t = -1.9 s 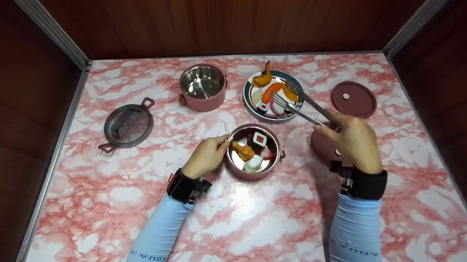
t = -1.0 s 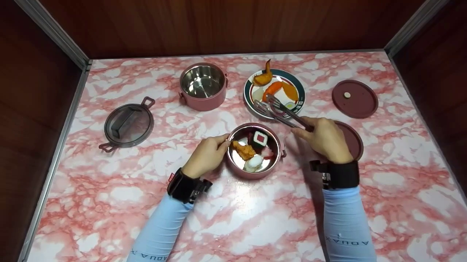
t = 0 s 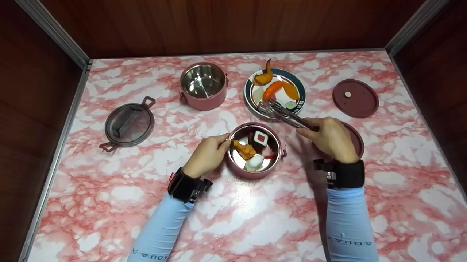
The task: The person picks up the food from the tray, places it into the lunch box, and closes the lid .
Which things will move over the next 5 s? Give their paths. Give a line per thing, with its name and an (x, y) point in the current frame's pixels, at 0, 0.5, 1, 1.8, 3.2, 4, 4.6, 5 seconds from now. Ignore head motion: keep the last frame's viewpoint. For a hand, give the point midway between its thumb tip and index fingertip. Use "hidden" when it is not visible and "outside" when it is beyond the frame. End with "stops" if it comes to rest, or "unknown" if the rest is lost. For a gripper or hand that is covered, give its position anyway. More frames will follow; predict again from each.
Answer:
metal tongs: (288, 118) (288, 132) (276, 154) (275, 152) (311, 107) (336, 94) (337, 97) (331, 98)
small sushi roll with red center: (265, 107) (255, 125) (240, 156) (237, 156) stops
right hand: (300, 124) (309, 134) (295, 153) (293, 153) (326, 113) (351, 104) (351, 107) (347, 107)

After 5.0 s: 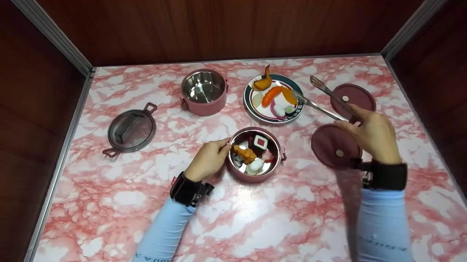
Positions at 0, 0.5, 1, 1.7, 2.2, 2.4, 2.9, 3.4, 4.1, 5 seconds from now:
metal tongs: (328, 102) (332, 99) (326, 95) (304, 92) (296, 98) (293, 100) (296, 101) (293, 105) (292, 105) (288, 98)
pink steel lunch box bowl: (204, 92) (204, 92) (204, 92) (204, 92) (204, 92) (204, 92) (201, 103) (194, 120) (190, 146) (191, 156)
right hand: (345, 111) (347, 104) (341, 100) (316, 94) (308, 107) (306, 110) (308, 110) (304, 112) stops

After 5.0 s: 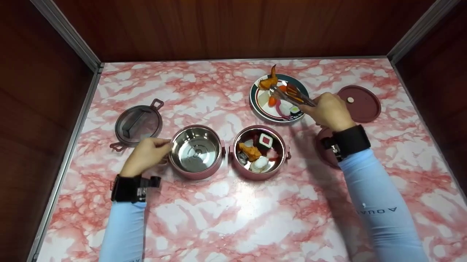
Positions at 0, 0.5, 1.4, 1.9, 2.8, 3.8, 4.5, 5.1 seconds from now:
metal tongs: (294, 98) (291, 96) (291, 101) (297, 103) (289, 104) (225, 142) (214, 159) (215, 158)
orange sausage: (276, 95) (276, 95) (275, 94) (280, 88) (274, 90) (199, 127) (191, 150) (194, 154)
right hand: (308, 109) (303, 108) (301, 114) (304, 115) (301, 117) (242, 150) (234, 170) (234, 166)

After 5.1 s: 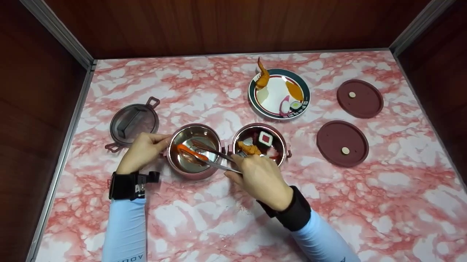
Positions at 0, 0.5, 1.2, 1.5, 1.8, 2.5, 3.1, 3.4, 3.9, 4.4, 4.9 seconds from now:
metal tongs: (214, 159) (242, 124) (309, 114) (303, 119) (300, 120) (300, 119) (299, 117) (301, 116) (302, 115) (294, 110) (230, 138)
purple and white onion slice: (285, 106) (285, 106) (285, 106) (285, 106) (285, 106) (284, 105) (282, 105) (282, 104) (282, 104) (269, 95) (201, 124)
right hand: (233, 167) (262, 136) (317, 125) (315, 134) (311, 134) (311, 129) (313, 128) (313, 128) (313, 127) (305, 120) (249, 146)

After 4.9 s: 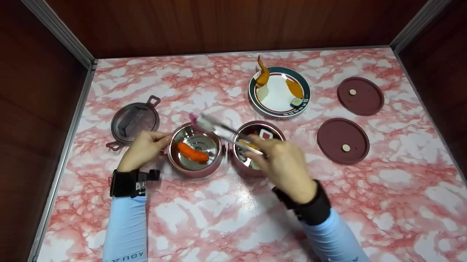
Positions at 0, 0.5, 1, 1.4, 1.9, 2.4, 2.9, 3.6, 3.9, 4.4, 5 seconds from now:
metal tongs: (230, 135) (213, 154) (215, 155) (216, 152) (277, 112) (321, 99) (319, 110) (317, 112) (317, 112) (318, 112) (298, 105)
purple and white onion slice: (201, 122) (191, 139) (195, 141) stops
sushi roll with green center: (296, 102) (296, 102) (296, 102) (296, 102) (296, 102) (296, 102) (296, 102) (296, 102) (298, 102) (298, 101) (272, 89)
right hand: (249, 143) (231, 156) (232, 157) (235, 153) (289, 119) (333, 111) (329, 119) (327, 123) (327, 122) (328, 120) (310, 112)

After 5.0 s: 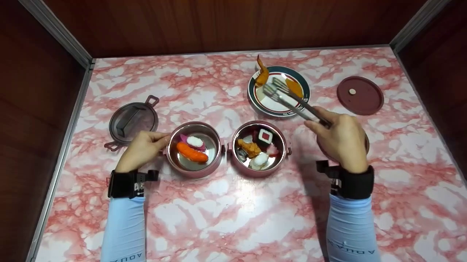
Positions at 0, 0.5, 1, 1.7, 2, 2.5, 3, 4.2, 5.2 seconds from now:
metal tongs: (298, 105) (244, 129) (217, 156) (216, 161) (219, 161) (235, 133) (304, 99) (307, 106) (300, 107)
sushi roll with green center: (272, 89) (214, 117) (188, 154) (187, 160) (188, 165) stops
yellow-orange food wedge: (295, 87) (295, 87) (295, 87) (295, 87) (295, 87) (295, 87) (295, 87) (293, 89) (287, 94)
right hand: (310, 112) (263, 134) (235, 158) (234, 163) (234, 163) (255, 140) (315, 106) (317, 114) (309, 117)

